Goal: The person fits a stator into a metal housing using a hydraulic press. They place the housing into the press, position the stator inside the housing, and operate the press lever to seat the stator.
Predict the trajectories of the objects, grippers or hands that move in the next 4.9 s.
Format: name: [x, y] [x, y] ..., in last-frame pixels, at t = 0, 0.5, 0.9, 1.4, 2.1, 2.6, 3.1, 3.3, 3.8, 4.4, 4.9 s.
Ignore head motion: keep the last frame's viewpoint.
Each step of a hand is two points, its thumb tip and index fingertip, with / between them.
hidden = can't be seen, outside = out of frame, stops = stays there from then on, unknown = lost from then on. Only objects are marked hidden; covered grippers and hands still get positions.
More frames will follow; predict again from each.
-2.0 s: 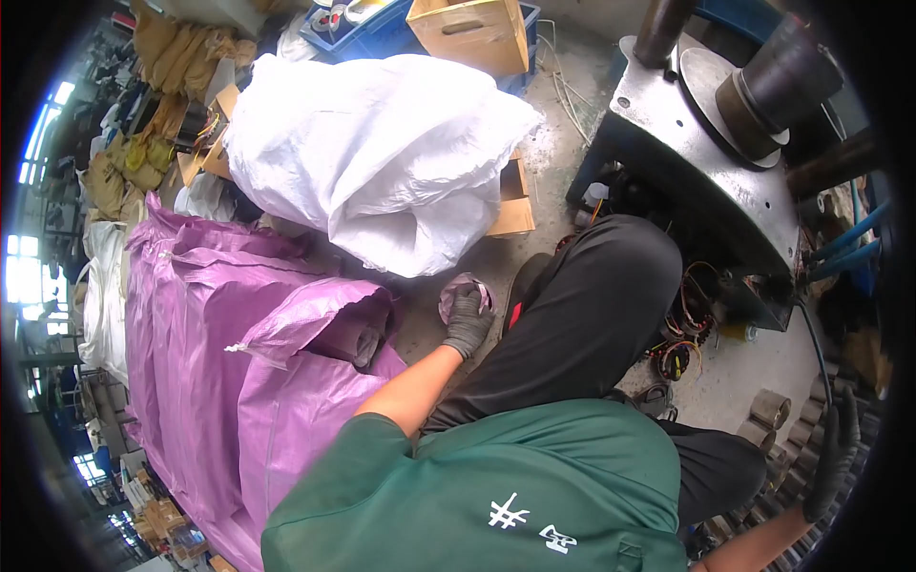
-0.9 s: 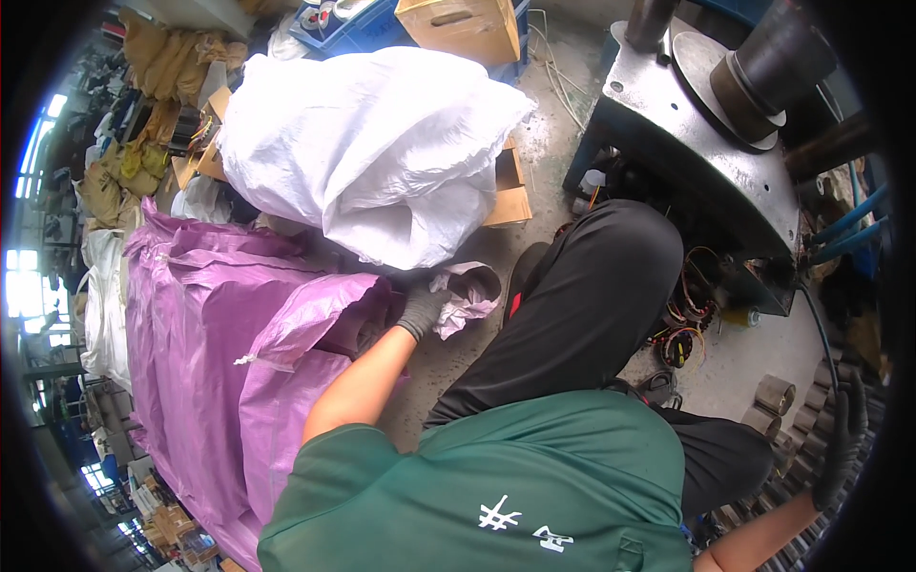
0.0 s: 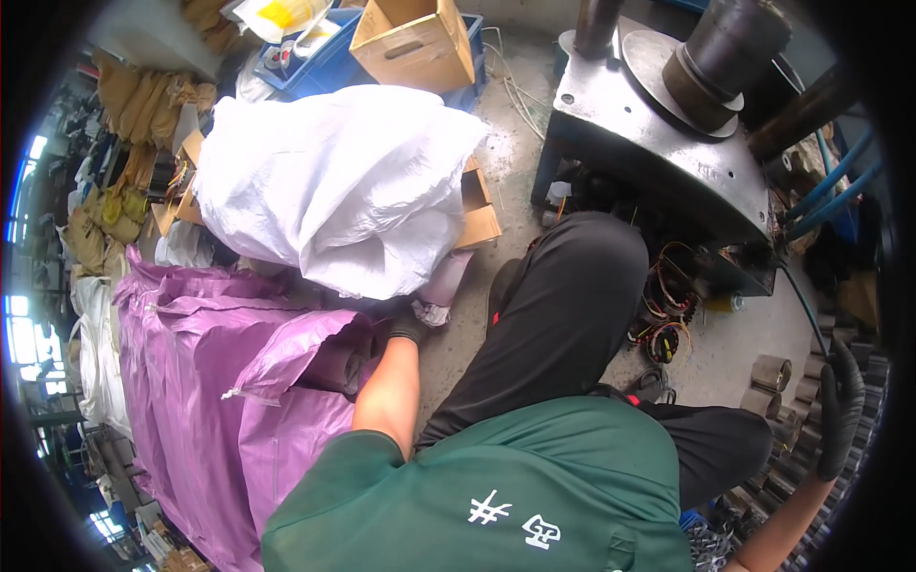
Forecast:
shiny steel cylindrical housing: hidden hidden hidden hidden [406, 347] [443, 331] [443, 333] [456, 338] [456, 336] [442, 340] [423, 317]
pink wrapping paper: [441, 287] [457, 269] [500, 267] [471, 225] [488, 201] [502, 201] [474, 211] [487, 207] [495, 207] [489, 212] [483, 212]
pink wrapping paper: hidden hidden hidden hidden [410, 347] [450, 325] [448, 325] [458, 326] [443, 332] [430, 339] [413, 316]
press lever with ball knob: [807, 312] [806, 313] [817, 331] stops
left hand: [430, 292]/[416, 284] [443, 275]/[429, 261] [472, 280]/[486, 255] [429, 345]/[419, 309] [403, 370]/[401, 352] [459, 323]/[437, 311] [454, 324]/[451, 320] [474, 337]/[466, 332] [429, 317]/[412, 295] [406, 336]/[405, 335] [388, 303]/[385, 309]
right hand: [829, 371]/[837, 344] [833, 369]/[840, 342] [624, 279]/[602, 162] [458, 206]/[451, 169] [485, 165]/[477, 160] [500, 172]/[493, 164] [467, 177]/[459, 179] [482, 174]/[476, 176] [489, 176]/[484, 168] [479, 180]/[475, 166] [476, 185]/[469, 162]

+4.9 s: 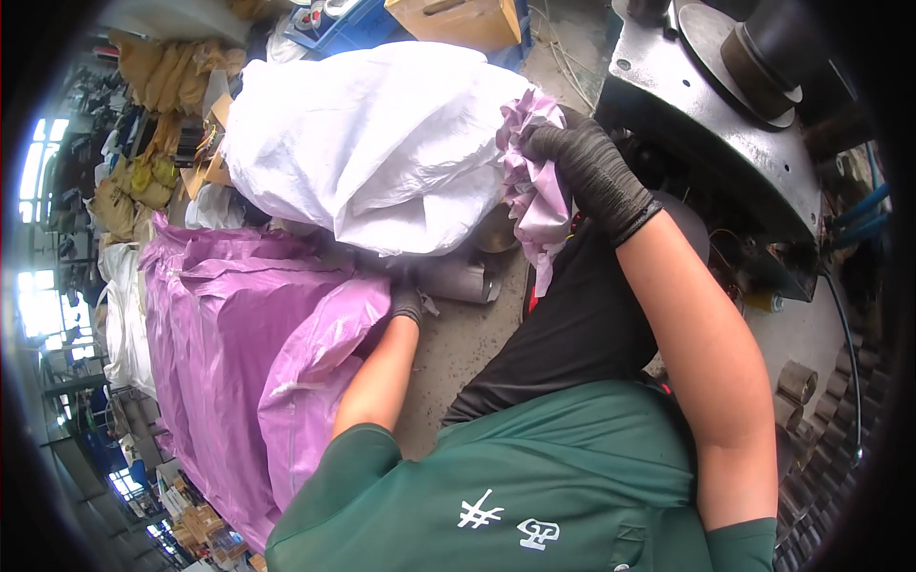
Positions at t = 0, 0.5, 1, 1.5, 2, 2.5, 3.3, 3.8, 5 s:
shiny steel cylindrical housing: [495, 230] [495, 230] [495, 230] [495, 230] [495, 230] [495, 230] [495, 230] [495, 230] [538, 174]
shiny steel cylindrical housing: [461, 282] [494, 292] [486, 290] [450, 316] [450, 316] [450, 316] [450, 316] [450, 316] hidden
pink wrapping paper: [532, 179] [539, 177] [563, 201] [564, 167] [474, 223] [339, 90] hidden hidden hidden
pink wrapping paper: [451, 280] [489, 286] [495, 263] [512, 173] [456, 198] [317, 68] hidden hidden hidden
white woven sack: [368, 143] [368, 143] [368, 143] [368, 143] [368, 143] [360, 124] [342, 142] [377, 127] [535, 150]
left hand: [426, 265]/[422, 272] [486, 323]/[489, 289] [459, 297]/[471, 271] [559, 189]/[543, 104] [468, 207]/[477, 180] [336, 72]/[325, 49] [434, 127]/[440, 99] [442, 127]/[441, 117] [536, 203]/[518, 183]
right hand: [527, 149]/[519, 125] [532, 143]/[529, 130] [537, 153]/[534, 152] [553, 146]/[525, 125] [481, 171]/[502, 108] [477, 127]/[497, 105] [462, 68]/[451, 64] [522, 86]/[517, 72] unknown

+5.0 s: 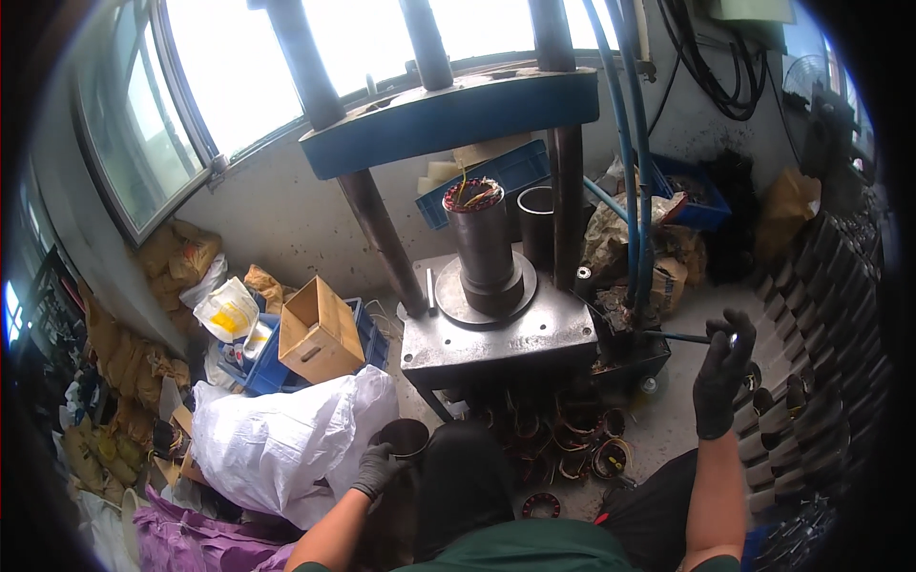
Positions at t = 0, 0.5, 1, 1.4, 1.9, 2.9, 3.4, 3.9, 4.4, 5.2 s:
shiny steel cylindrical housing: [402, 443] [369, 246] [413, 186] [409, 167] [412, 160] [462, 161] [459, 165] [463, 176] stops
press lever with ball knob: [684, 337] [676, 272] [688, 262] [682, 265] [682, 270] [669, 315] [664, 328] [676, 359] [669, 382] [665, 381]
left hand: [410, 462]/[394, 454] [332, 266]/[338, 270] [372, 187]/[372, 198] [376, 137]/[381, 146] [380, 127]/[384, 141] [438, 130]/[426, 143] [445, 143]/[433, 151] [472, 261]/[441, 247] [496, 309]/[467, 277] [496, 301]/[466, 270]
right hand: [720, 335]/[732, 308] [701, 254]/[731, 223] [699, 259]/[724, 223] [694, 260]/[719, 224] [694, 261]/[718, 226] [694, 279]/[692, 262] [688, 308]/[683, 283] [704, 412]/[692, 396] [683, 460]/[696, 457] [688, 455]/[700, 452]

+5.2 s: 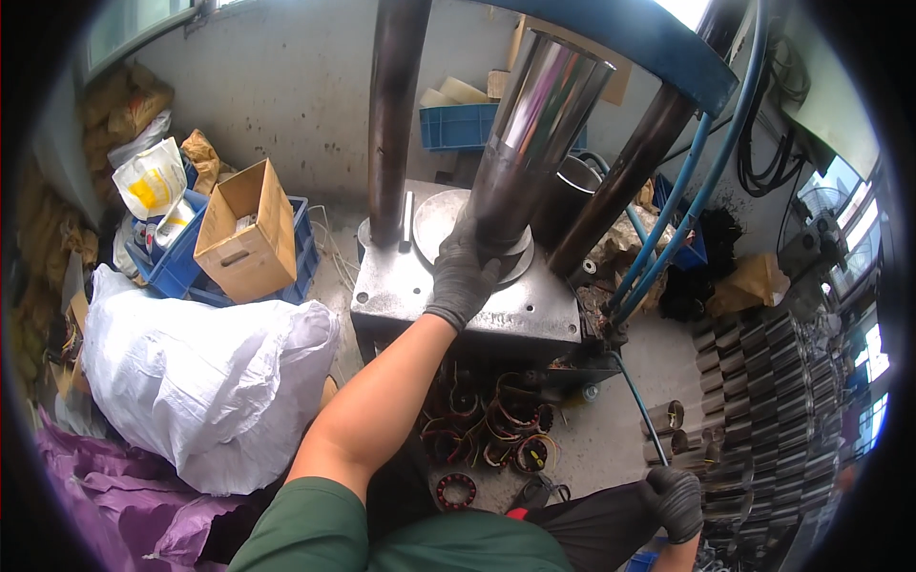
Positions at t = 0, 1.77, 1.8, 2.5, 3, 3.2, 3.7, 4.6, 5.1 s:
press lever with ball knob: [641, 410] [673, 367] [670, 373] [644, 405] [642, 404] [641, 405] [644, 408] [644, 393] [645, 393]
right hand: [641, 486]/[651, 485] [728, 343]/[736, 315] [719, 362]/[725, 337] [655, 481]/[652, 472] [651, 483]/[655, 477] [649, 484]/[655, 479] [648, 485]/[649, 477] [667, 469]/[660, 455] [667, 470]/[660, 457]

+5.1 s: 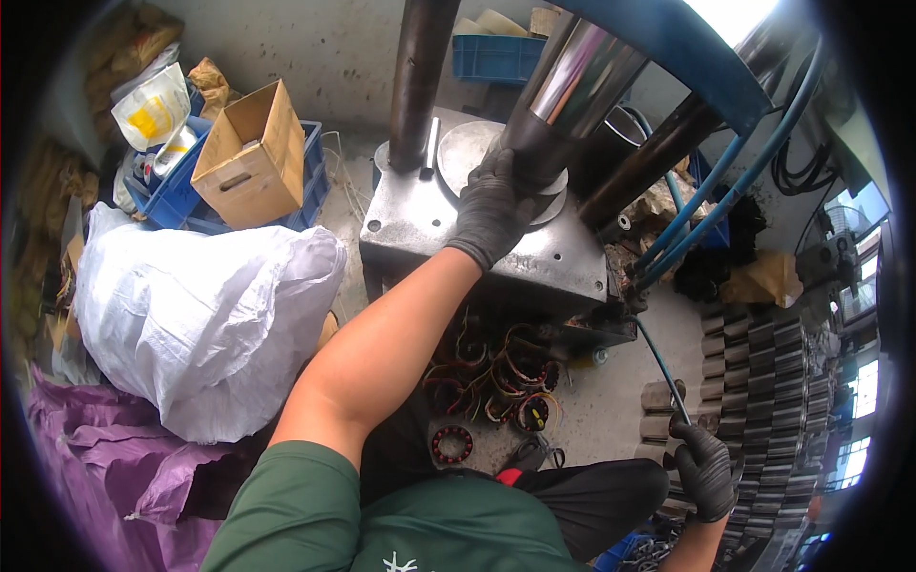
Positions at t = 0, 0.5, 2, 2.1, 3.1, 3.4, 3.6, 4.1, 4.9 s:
press lever with ball knob: [664, 369] [664, 369] [665, 371] [666, 369] [666, 376] [687, 363] [702, 332] [707, 304] [701, 306]
right hand: [674, 455]/[669, 440] [679, 452]/[675, 434] [682, 450]/[673, 436] [686, 445]/[679, 429] [675, 455]/[667, 449] [747, 388]/[746, 374] [780, 310]/[782, 290] [783, 238]/[801, 217] [771, 242]/[772, 239]

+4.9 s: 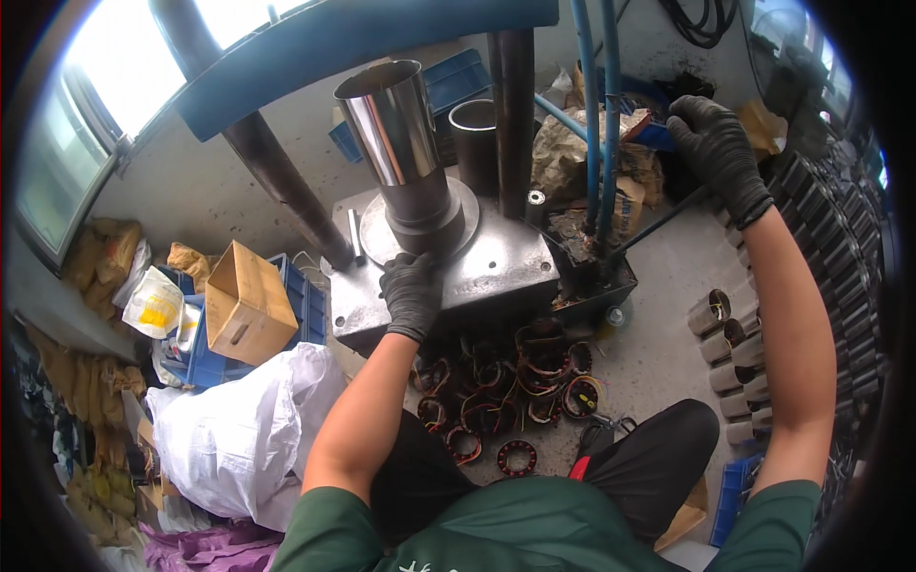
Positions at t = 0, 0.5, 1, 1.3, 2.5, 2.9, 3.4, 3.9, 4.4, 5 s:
shiny steel cylindrical housing: [391, 124] [391, 124] [391, 124] [391, 124] [547, 306] [541, 297] [550, 324] [548, 322] [576, 325] [536, 321]
press lever with ball knob: [663, 220] [666, 230] [667, 289] [660, 306] stops
dark stator with copper windings: [415, 192] [415, 192] [415, 192] [415, 192] [494, 242] [498, 238] [508, 254] [481, 255] [528, 252] [499, 252]
left hand: [437, 272]/[428, 258] [438, 270]/[434, 257] [532, 302]/[528, 293] [552, 295]/[540, 288] [507, 219]/[500, 205] [512, 198]/[491, 202] [514, 211]/[494, 207] [452, 229]/[457, 221] [520, 206]/[508, 198] [503, 198]/[482, 203]
right hand: [671, 116]/[675, 111] [685, 132]/[687, 121] [706, 343]/[701, 307] [395, 136]/[384, 98] [555, 335]/[544, 340] [557, 333]/[545, 336] [554, 374]/[531, 358] [534, 367]/[527, 365] [579, 333]/[556, 325] [565, 333]/[556, 338]

